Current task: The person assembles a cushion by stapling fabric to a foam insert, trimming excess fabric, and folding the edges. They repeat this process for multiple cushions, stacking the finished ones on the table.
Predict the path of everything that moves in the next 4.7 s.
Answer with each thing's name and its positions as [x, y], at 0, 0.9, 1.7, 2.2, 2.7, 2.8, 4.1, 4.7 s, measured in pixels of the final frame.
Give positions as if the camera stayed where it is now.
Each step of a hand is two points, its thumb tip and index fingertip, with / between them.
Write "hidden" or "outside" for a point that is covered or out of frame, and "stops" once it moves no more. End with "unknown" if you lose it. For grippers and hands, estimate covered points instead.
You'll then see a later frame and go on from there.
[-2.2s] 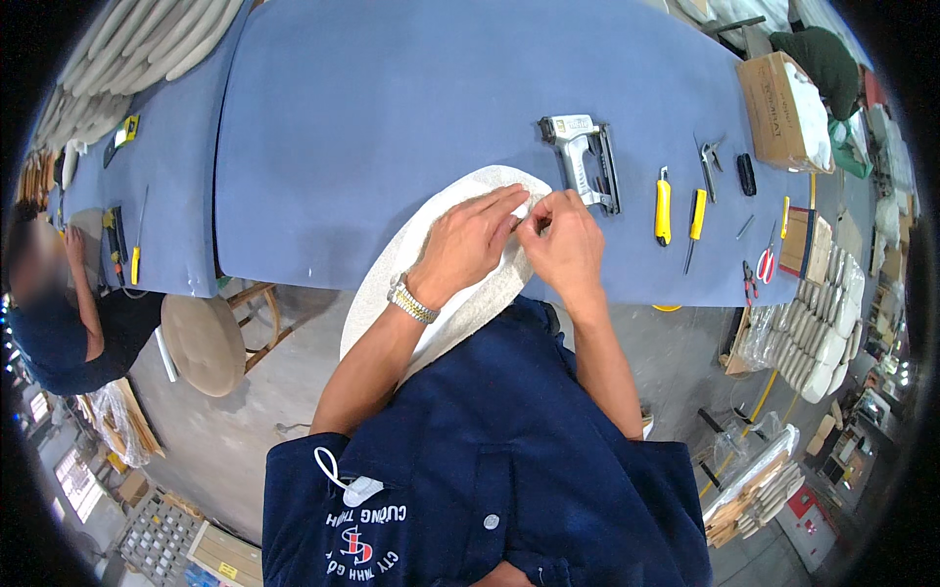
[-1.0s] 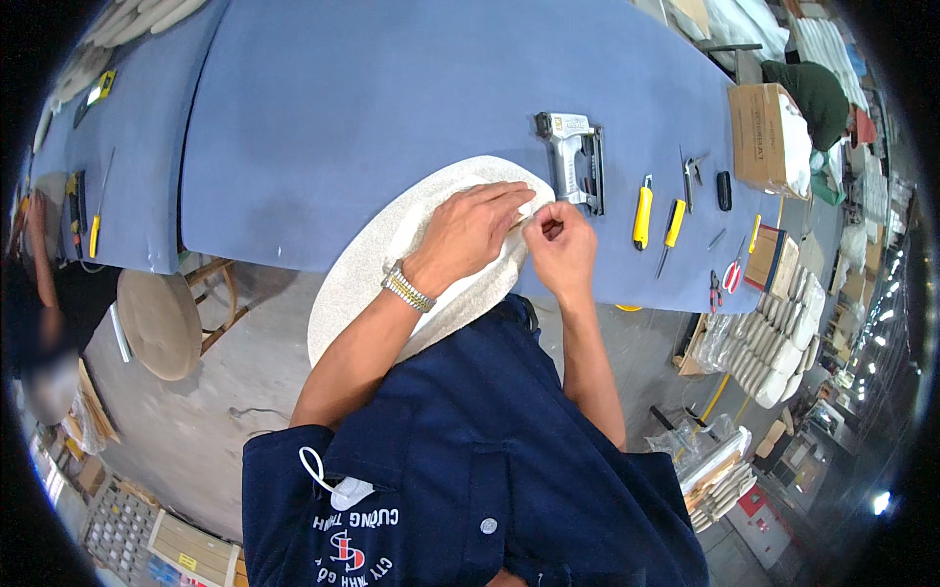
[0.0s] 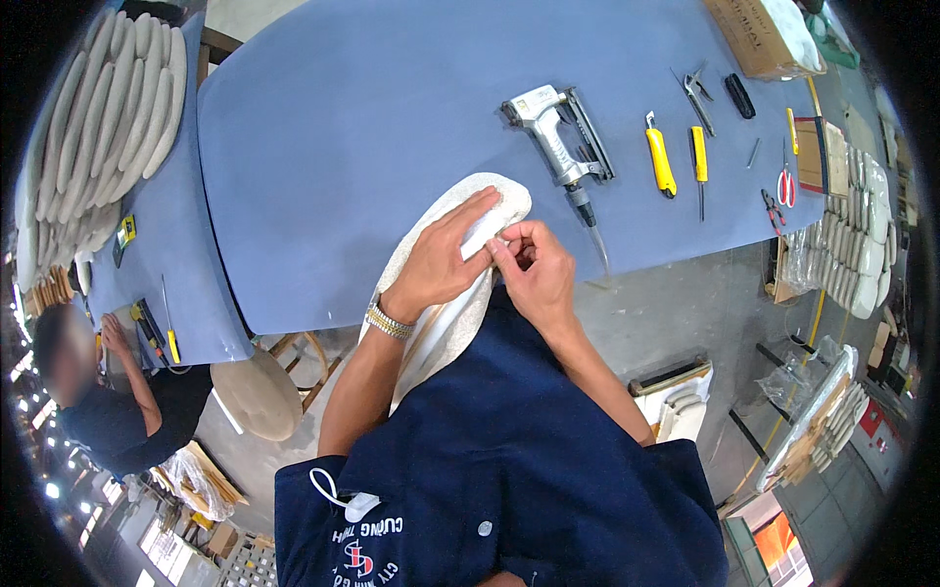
cream fabric cushion: [444, 279] [441, 285] [429, 273] [428, 271] [431, 269] [431, 267] [436, 257] [450, 243]
silver pneumatic staple gun: [560, 136] [560, 136] [560, 136] [560, 136] [560, 136] [561, 133] [545, 266] [548, 255]
left hand: [491, 249]/[495, 195] [497, 263]/[506, 197] [487, 256]/[494, 221] [485, 248]/[497, 189] [488, 248]/[492, 205] [490, 245]/[495, 203] [483, 246]/[492, 202] [493, 258]/[503, 215]
right hand: [492, 247]/[507, 238] [518, 228]/[519, 228] [508, 219]/[517, 232] [492, 214]/[509, 224] [531, 167]/[548, 151] [535, 152]/[551, 123] [525, 288]/[532, 223] [534, 291]/[535, 224]

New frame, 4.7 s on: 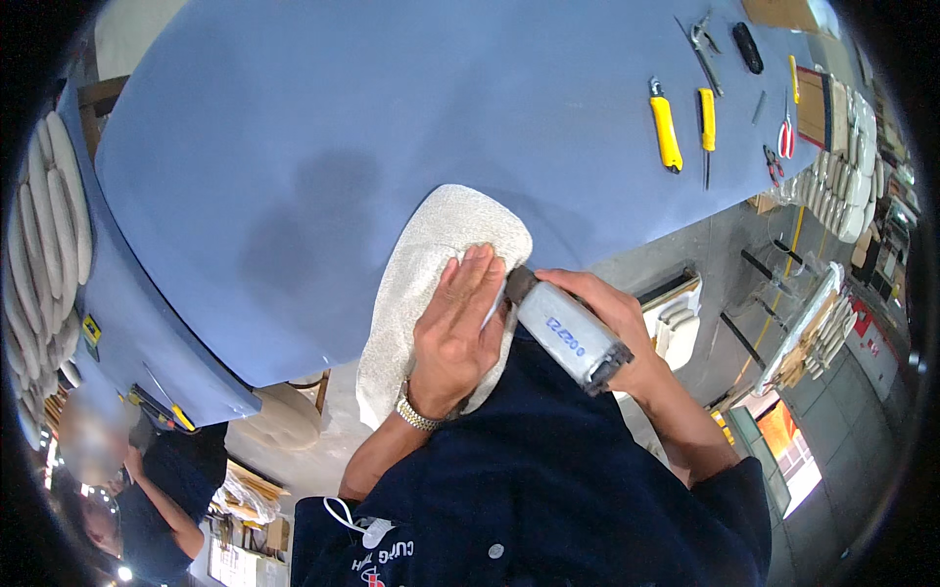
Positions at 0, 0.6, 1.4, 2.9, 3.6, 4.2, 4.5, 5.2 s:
cream fabric cushion: [441, 301] [432, 318] [432, 325] stops
silver pneumatic staple gun: [566, 329] [597, 263] [576, 181] stops
yellow utility knife: [665, 129] [665, 129] [665, 129] [442, 253] [445, 250] [447, 257] [446, 275] [436, 288]
left hand: [492, 303]/[498, 258] [488, 295]/[470, 278] [486, 309]/[480, 265] [473, 329]/[455, 286] [475, 327]/[462, 283] [470, 329]/[457, 288] [467, 344]/[453, 303] [456, 348]/[436, 306]
right hand: [550, 355]/[541, 272] [579, 280]/[593, 224] [605, 173]/[613, 153] [484, 265]/[499, 269] [485, 262]/[499, 267] [490, 256]/[502, 262] [495, 265]/[507, 267] [518, 272]/[521, 265]

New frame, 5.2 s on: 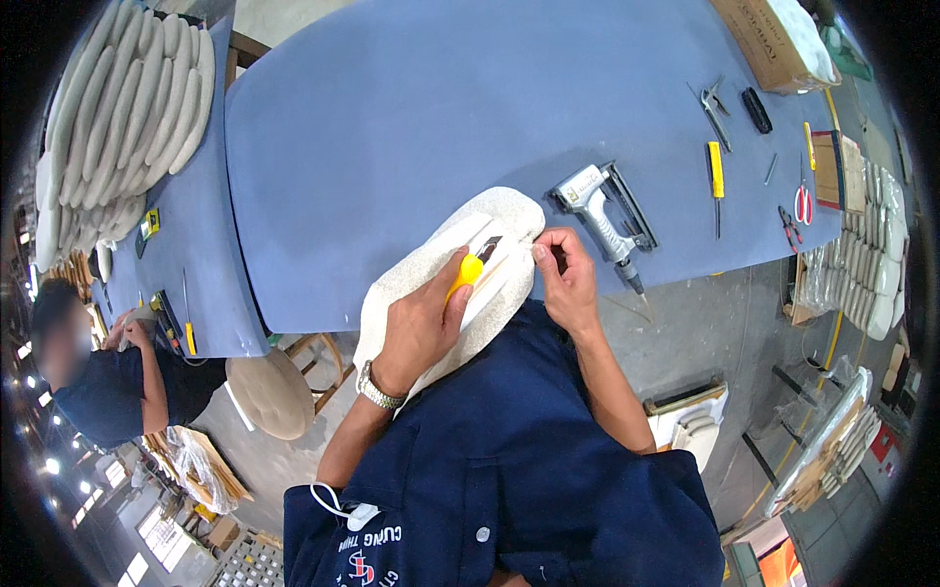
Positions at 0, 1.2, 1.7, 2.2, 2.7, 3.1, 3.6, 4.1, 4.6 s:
cream fabric cushion: [449, 286] [450, 285] [449, 286] [449, 284] [453, 283] [455, 291] [455, 291] [455, 291] [416, 330]
yellow utility knife: [466, 274] [497, 261] [500, 254] [482, 274] [471, 272] [483, 246] [535, 265] [658, 229] [652, 209]
left hand: [466, 291]/[460, 246] [494, 282]/[486, 239] [495, 277]/[487, 238] [482, 292]/[481, 246] [467, 288]/[465, 248] [459, 258]/[457, 210] [531, 294]/[530, 248] [396, 288]/[380, 262] [333, 380]/[341, 358]
right hand: [533, 247]/[537, 245] [519, 252]/[525, 249] [521, 247]/[527, 243] [533, 256]/[538, 254] [621, 251]/[623, 252] [687, 328]/[694, 321] [558, 266]/[541, 236] [666, 201]/[660, 212] [537, 173]/[526, 161]

